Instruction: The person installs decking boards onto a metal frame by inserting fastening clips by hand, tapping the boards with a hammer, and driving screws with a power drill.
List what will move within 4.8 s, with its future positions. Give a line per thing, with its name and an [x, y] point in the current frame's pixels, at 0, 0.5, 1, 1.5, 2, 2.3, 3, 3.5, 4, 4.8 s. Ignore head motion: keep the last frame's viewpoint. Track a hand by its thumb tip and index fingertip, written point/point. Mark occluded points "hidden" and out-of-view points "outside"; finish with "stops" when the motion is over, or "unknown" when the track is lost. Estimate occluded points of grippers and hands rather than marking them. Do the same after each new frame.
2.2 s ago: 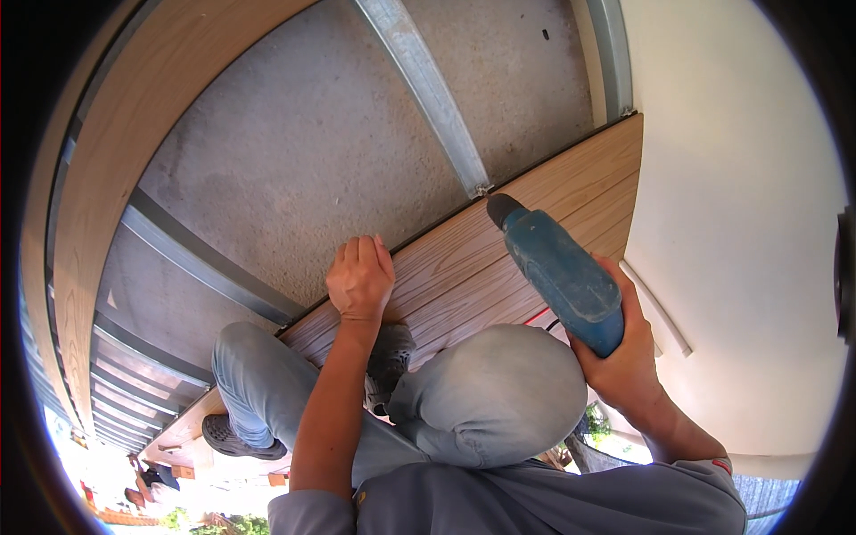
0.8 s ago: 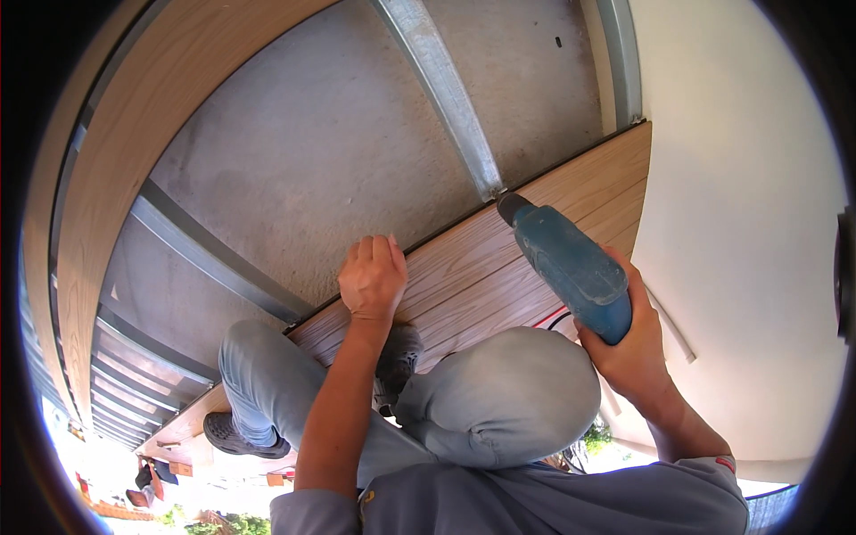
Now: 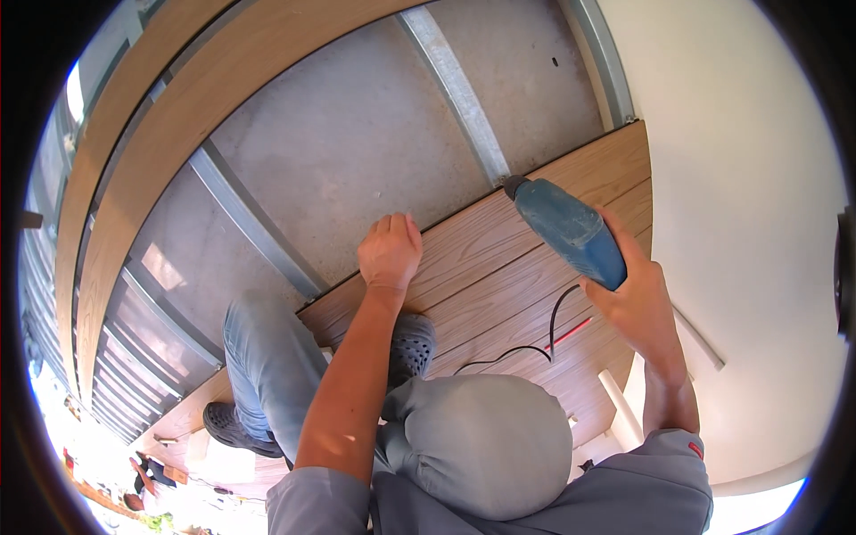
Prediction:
blue corded power drill: [568, 230] [666, 266] [482, 289] [540, 348] [586, 365] [594, 369] [665, 291] [697, 172] [689, 177] [685, 167]
small metal screw: hidden hidden hidden hidden [536, 211] [546, 220] [594, 178] [644, 115] [637, 120] [634, 116]
left hand: [408, 217]/[403, 230] [409, 209]/[401, 221] [202, 189]/[213, 171] [412, 210]/[409, 202] [567, 219]/[565, 240] [579, 217]/[573, 241] [564, 173]/[564, 214] [297, 221]/[300, 211] [286, 227]/[287, 216] [291, 231]/[289, 225]
right hand: [591, 279]/[602, 214] [664, 334]/[688, 280] [489, 346]/[507, 278] [523, 398]/[562, 349] [566, 411]/[579, 378] [575, 417]/[590, 382] [657, 357]/[686, 304] [702, 200]/[710, 179] [698, 208]/[709, 177] [695, 203]/[704, 165]

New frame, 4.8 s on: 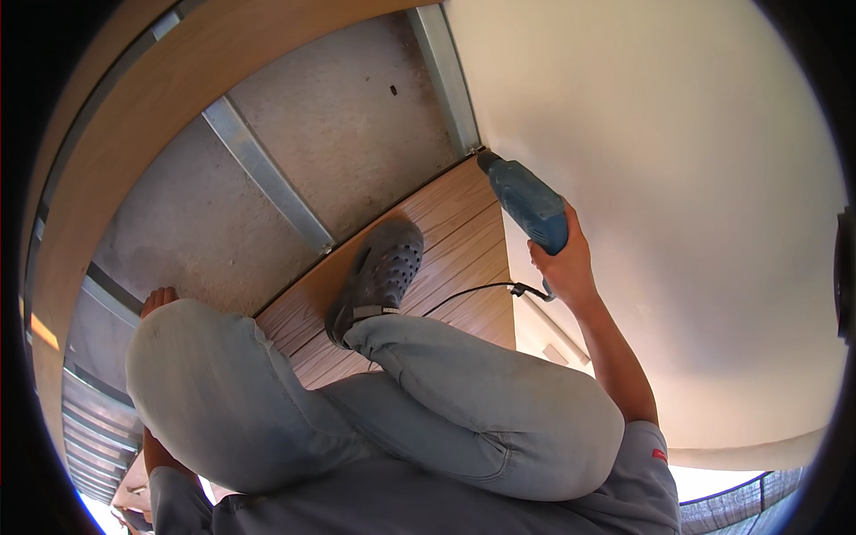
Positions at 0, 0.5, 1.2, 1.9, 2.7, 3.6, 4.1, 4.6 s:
blue corded power drill: [528, 203] [544, 188] [546, 186] [540, 188] [541, 190] [271, 207] [155, 308] [168, 287]
right hand: [534, 243]/[554, 199] [547, 227]/[560, 190] [550, 223]/[560, 185] [546, 227]/[561, 185] [547, 229]/[559, 189] [329, 261]/[308, 159] [185, 315]/[133, 275] [164, 302]/[107, 255]

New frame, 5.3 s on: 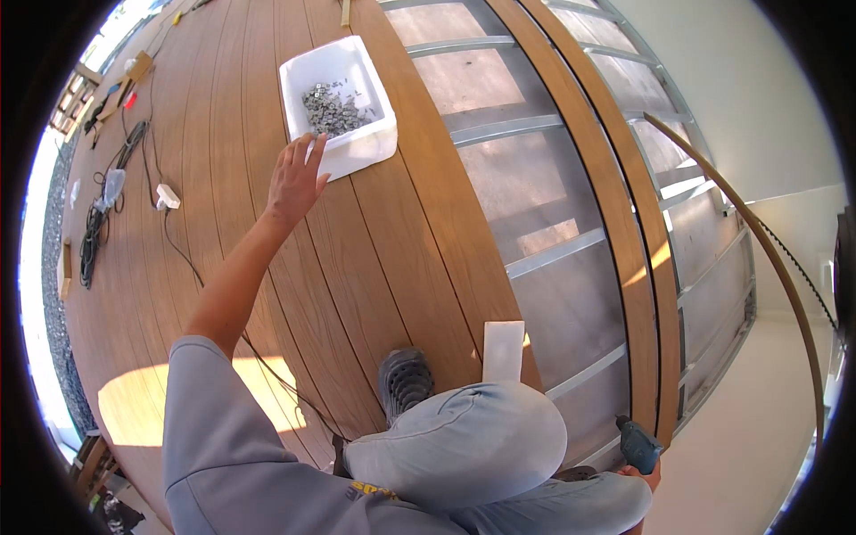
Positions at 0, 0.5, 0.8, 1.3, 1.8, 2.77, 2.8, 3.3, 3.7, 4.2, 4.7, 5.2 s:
blue corded power drill: [639, 447] [647, 272] [514, 147] [518, 119] [503, 112] [557, 125] [556, 122] [552, 128] [520, 137] [506, 141] [516, 104] [514, 106]
white foam box of clips and screws: [337, 107] [324, 94] [304, 101] [308, 90] [297, 67] [289, 50] stops
left hand: [323, 167]/[322, 142] [324, 139]/[314, 128] [283, 174]/[280, 153] [287, 170]/[292, 158] [283, 144]/[288, 133] [257, 118]/[257, 124] [257, 119]/[257, 125] [255, 123]/[251, 128] [251, 114]/[246, 119] [363, 1]/outside [464, 58]/[465, 63] [470, 68]/[471, 72]
right hand: [629, 465]/[655, 448] [635, 326]/[671, 293] [525, 176]/[548, 149] [526, 131]/[534, 118] [528, 122]/[516, 104] [537, 134]/[544, 126] [535, 133]/[542, 122] [527, 128]/[547, 128] [526, 141]/[550, 144] [513, 159]/[536, 146] [506, 109]/[529, 118] [502, 109]/[524, 119]

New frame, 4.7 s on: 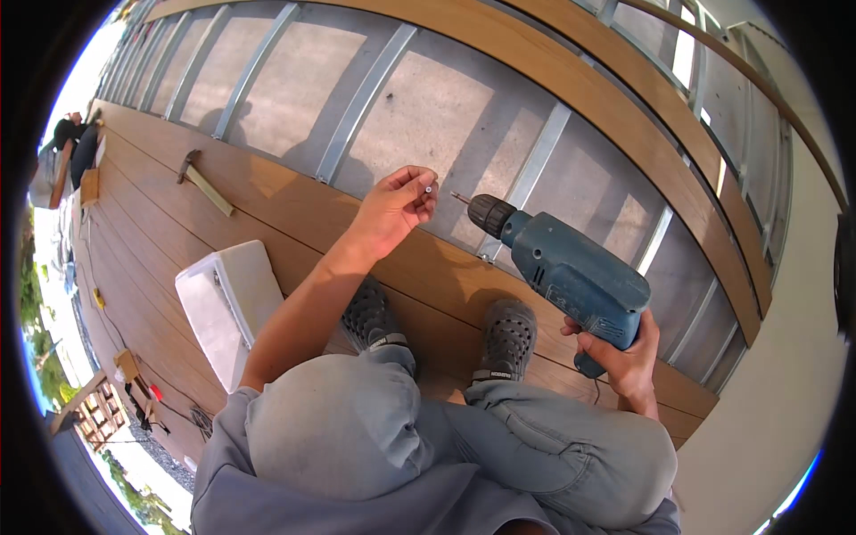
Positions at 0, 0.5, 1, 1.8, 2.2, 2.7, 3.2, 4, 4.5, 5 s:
blue corded power drill: [575, 274] [570, 270] [570, 271] [547, 317] [537, 310] [534, 312] [524, 294] stops
small metal screw: [429, 190] [453, 194] [456, 195] [494, 257] [488, 252] [485, 246] [482, 240] [482, 227] [484, 227] [485, 236]
left hand: [425, 175]/[431, 177] [446, 182]/[450, 184] [452, 178]/[453, 180] [489, 285]/[488, 283] [497, 299]/[496, 295] [511, 309]/[516, 273] [543, 321]/[563, 281] [533, 318]/[551, 272] [530, 324]/[551, 277] [529, 325]/[551, 281]
right hand: [581, 335]/[599, 287] [575, 328]/[592, 286] [573, 329]/[592, 282] [575, 360]/[573, 302] [566, 351]/[558, 294] [565, 351]/[549, 288] [548, 354]/[558, 305] [545, 349]/[546, 308] stops

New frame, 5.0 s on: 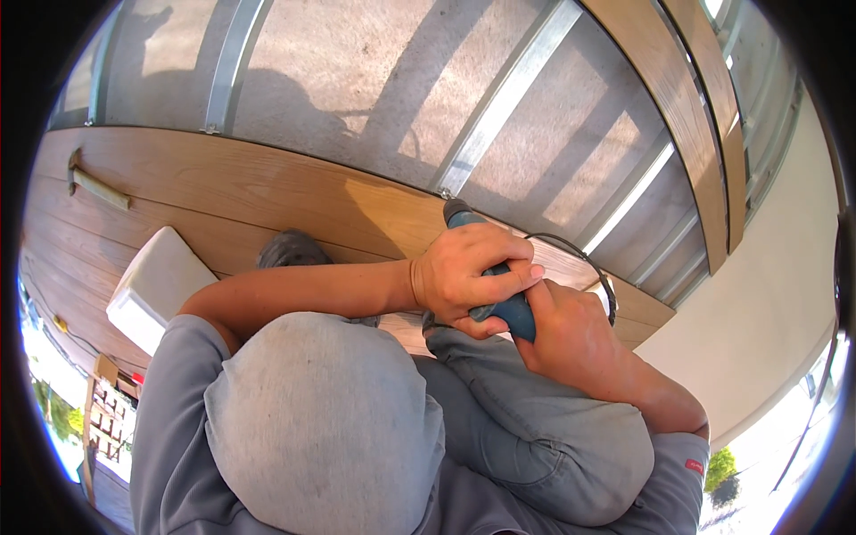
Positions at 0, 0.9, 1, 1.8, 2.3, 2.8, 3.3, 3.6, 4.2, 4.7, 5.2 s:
blue corded power drill: [492, 269] [487, 265] [495, 266] [578, 212] [601, 199] [368, 47] [287, 74] [304, 84] [267, 136] [172, 211] [199, 251]
white foam box of clips and screws: [159, 286] [159, 286] [159, 286] [186, 310] [130, 294] [104, 278] stops
small metal screw: [445, 194] [429, 201] hidden hidden hidden hidden hidden hidden hidden hidden hidden
small metal screw: hidden hidden hidden hidden hidden hidden hidden hidden [104, 238] [80, 239] [183, 152]
left hand: [506, 326]/[538, 272] [501, 314]/[531, 266] [506, 312]/[536, 264] [205, 312]/[175, 318] [121, 281]/[117, 292] [76, 261]/[86, 252] [115, 234]/[114, 226] [116, 231]/[115, 224] [105, 249]/[104, 248] [79, 246]/[80, 245] [176, 151]/[183, 153]
right hand: [521, 332]/[524, 288] [513, 316]/[520, 271] [515, 312]/[522, 265] [591, 273]/[622, 198] [613, 275]/[655, 178] [373, 164]/outside [301, 148]/outside [321, 156]/[335, 17] [285, 221]/[276, 65] [188, 310]/[160, 160] [203, 374]/[216, 238]

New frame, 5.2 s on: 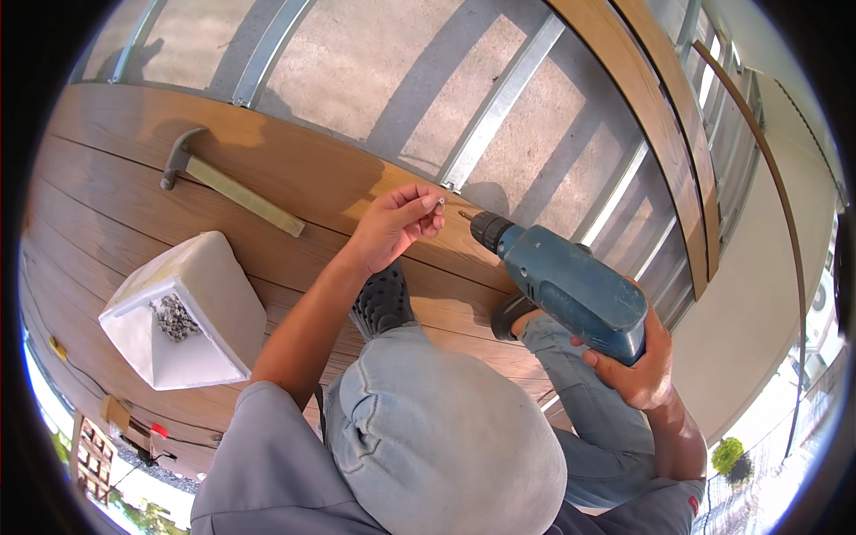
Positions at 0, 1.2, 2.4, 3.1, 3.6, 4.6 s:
blue corded power drill: [575, 289] [558, 270] [526, 238] [497, 221] [492, 212] [488, 211]
small metal screw: [441, 202] [450, 195] [448, 186] stops
left hand: [429, 197]/[437, 202] [443, 194]/[451, 205] [450, 206]/[462, 211] [565, 265]/[583, 238] [562, 243]/[571, 225] [554, 242]/[557, 227]
right hand: [590, 359]/[610, 281] [586, 329]/[595, 247] [567, 287]/[549, 216] [545, 291]/[538, 268] [548, 288]/[551, 285] [542, 276]/[549, 280]

